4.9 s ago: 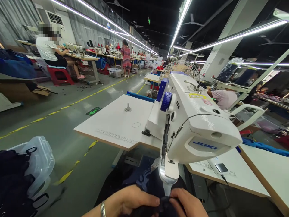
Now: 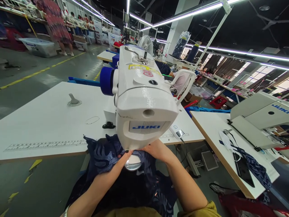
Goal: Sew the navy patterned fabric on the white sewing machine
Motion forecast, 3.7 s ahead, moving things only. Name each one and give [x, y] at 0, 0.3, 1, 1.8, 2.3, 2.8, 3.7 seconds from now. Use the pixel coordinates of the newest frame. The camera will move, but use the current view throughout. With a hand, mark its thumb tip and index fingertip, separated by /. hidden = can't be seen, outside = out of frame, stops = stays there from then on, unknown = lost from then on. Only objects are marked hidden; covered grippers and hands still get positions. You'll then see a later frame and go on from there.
navy patterned fabric garment: [129, 181] [128, 180] [127, 179] [128, 180] [122, 182] [115, 184] [118, 191]
right hand: [135, 147]/[136, 137] [144, 147]/[143, 145] [145, 148]/[144, 145] [146, 147]/[145, 145] [144, 147]/[142, 144] [140, 147]/[138, 143] [159, 184]/[154, 184]

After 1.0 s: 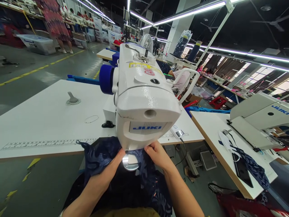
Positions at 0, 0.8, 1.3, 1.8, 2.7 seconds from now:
navy patterned fabric garment: [126, 180] [127, 180] [121, 182] [114, 184] [117, 191]
left hand: [126, 150]/[123, 143] [121, 150]/[120, 143] [122, 148]/[121, 146] [106, 152]/[110, 154] [109, 160]/[116, 168]
right hand: [145, 148]/[143, 145] [145, 147]/[144, 145] [144, 147]/[141, 144] [140, 147]/[138, 142] [158, 184]/[153, 184]

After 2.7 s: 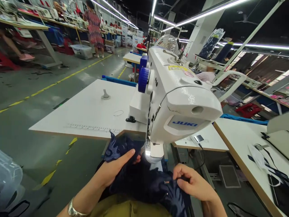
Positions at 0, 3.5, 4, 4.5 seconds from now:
navy patterned fabric garment: [140, 176] hidden [150, 172] [148, 170]
right hand: [176, 181]/[171, 180] [176, 122]/[174, 122] [170, 141]/[168, 141] [164, 144]/[160, 145]

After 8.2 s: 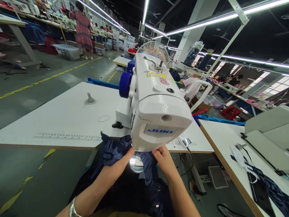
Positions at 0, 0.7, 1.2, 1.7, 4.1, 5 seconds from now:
navy patterned fabric garment: [131, 183] [120, 185] [128, 186] [124, 185] [133, 182] [132, 185]
left hand: [134, 147]/[135, 145] [116, 152]/[123, 163] unknown
right hand: [151, 150]/[151, 149] [148, 150]/[146, 146] [149, 152]/[149, 151] [165, 189]/[160, 186] [165, 125]/[162, 126] [147, 153]/[146, 152]

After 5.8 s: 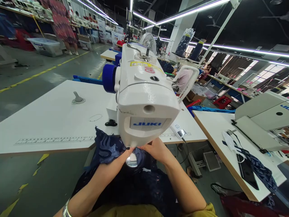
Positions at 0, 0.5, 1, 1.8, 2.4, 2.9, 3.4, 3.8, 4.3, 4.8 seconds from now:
navy patterned fabric garment: [129, 179] [129, 178] [128, 179] [129, 179] [118, 181] [114, 179] [118, 181] [123, 189] [124, 190] [127, 176]
left hand: [134, 147]/[129, 132] [127, 146]/[127, 144] [127, 146]/[128, 143] [129, 144]/[129, 145] [112, 144]/[119, 149] [110, 146]/[115, 151] [113, 151]/[118, 158] [116, 164]/[121, 175] [123, 176]/[125, 172] [125, 150]/[123, 148]
right hand: [136, 146]/[139, 138] [145, 145]/[144, 143] [145, 145]/[144, 143] [146, 145]/[145, 143] [143, 145]/[142, 141] [143, 145]/[141, 138] [145, 151]/[145, 150] [160, 188]/[157, 190] [138, 177]/[137, 185] [141, 148]/[145, 151]

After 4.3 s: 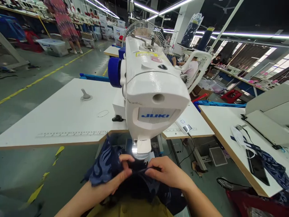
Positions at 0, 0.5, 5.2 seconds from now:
navy patterned fabric garment: [133, 180] [135, 167] [137, 168]
left hand: [132, 167]/[133, 164] [133, 143]/[130, 141] unknown
right hand: [146, 168]/[145, 175] [148, 141]/[151, 144] [152, 139]/[151, 137]

